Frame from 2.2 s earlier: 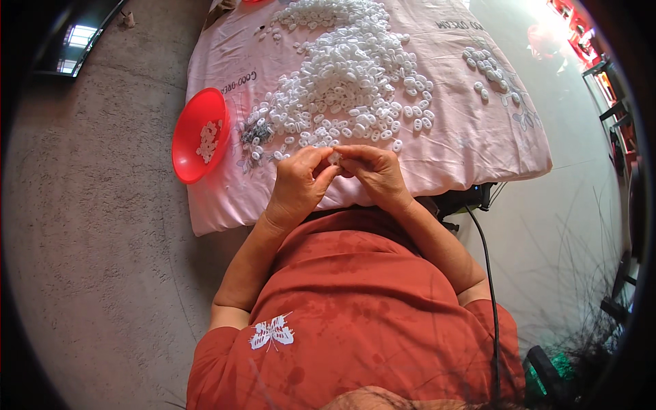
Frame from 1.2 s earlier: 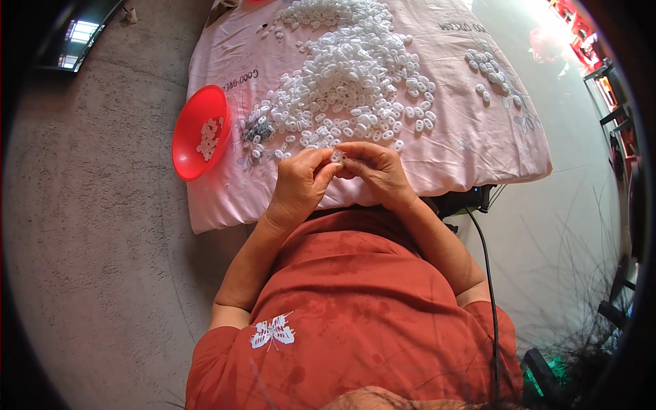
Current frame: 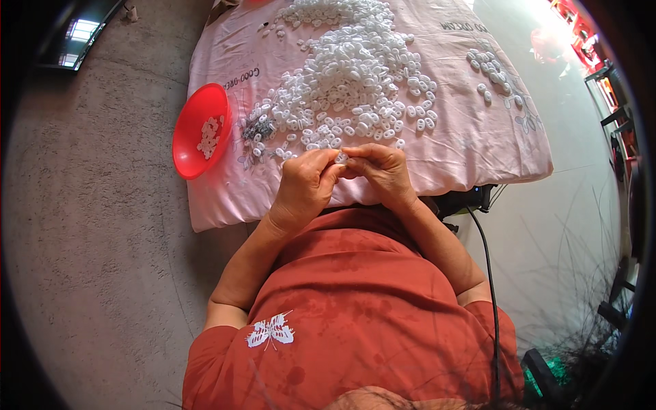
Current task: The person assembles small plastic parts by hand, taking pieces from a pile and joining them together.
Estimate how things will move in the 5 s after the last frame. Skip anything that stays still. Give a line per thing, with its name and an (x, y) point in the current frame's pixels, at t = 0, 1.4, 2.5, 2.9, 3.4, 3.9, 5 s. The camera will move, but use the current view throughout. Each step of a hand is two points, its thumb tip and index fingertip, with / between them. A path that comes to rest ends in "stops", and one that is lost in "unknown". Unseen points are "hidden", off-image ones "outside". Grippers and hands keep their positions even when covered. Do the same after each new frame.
left hand: (339, 166)/(339, 158) (334, 160)/(335, 157) (312, 154)/(311, 145) (334, 151)/(333, 148) (289, 142)/(290, 137) (296, 148)/(297, 144) (331, 161)/(328, 154)
right hand: (350, 162)/(343, 152) (349, 161)/(345, 151) (364, 146)/(362, 129) (364, 146)/(362, 129) (363, 148)/(360, 132) (361, 149)/(357, 134) (343, 159)/(341, 151)

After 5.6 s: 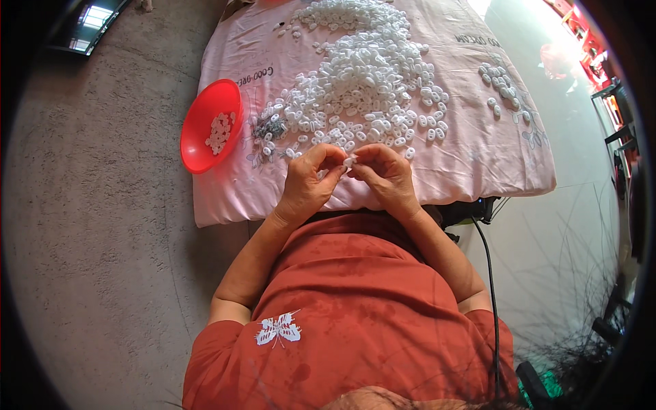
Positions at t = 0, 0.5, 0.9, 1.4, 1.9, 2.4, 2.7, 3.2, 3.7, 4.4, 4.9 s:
left hand: (345, 167)/(343, 160) (336, 162)/(334, 156) (300, 151)/(301, 148) (303, 145)/(303, 141) (326, 158)/(326, 153) (334, 160)/(338, 155) (302, 151)/(308, 147) (309, 151)/(316, 148) (324, 147)/(328, 143) (329, 145)/(330, 143) (342, 159)/(346, 156)

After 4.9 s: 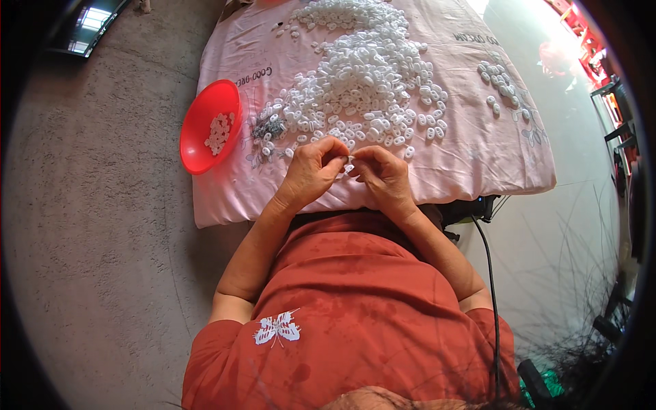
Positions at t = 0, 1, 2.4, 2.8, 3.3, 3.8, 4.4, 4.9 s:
left hand: (341, 159)/(346, 156) (309, 151)/(312, 148) (345, 159)/(347, 162) (344, 158)/(346, 161) (318, 155)/(318, 152) (321, 153)/(321, 150) (336, 154)/(339, 146) (337, 156)/(340, 146)
right hand: (356, 163)/(355, 156) (360, 160)/(360, 158) (357, 170)/(354, 163) (355, 171)/(352, 161) (359, 163)/(355, 152) (359, 155)/(356, 141) (356, 157)/(352, 137) unknown

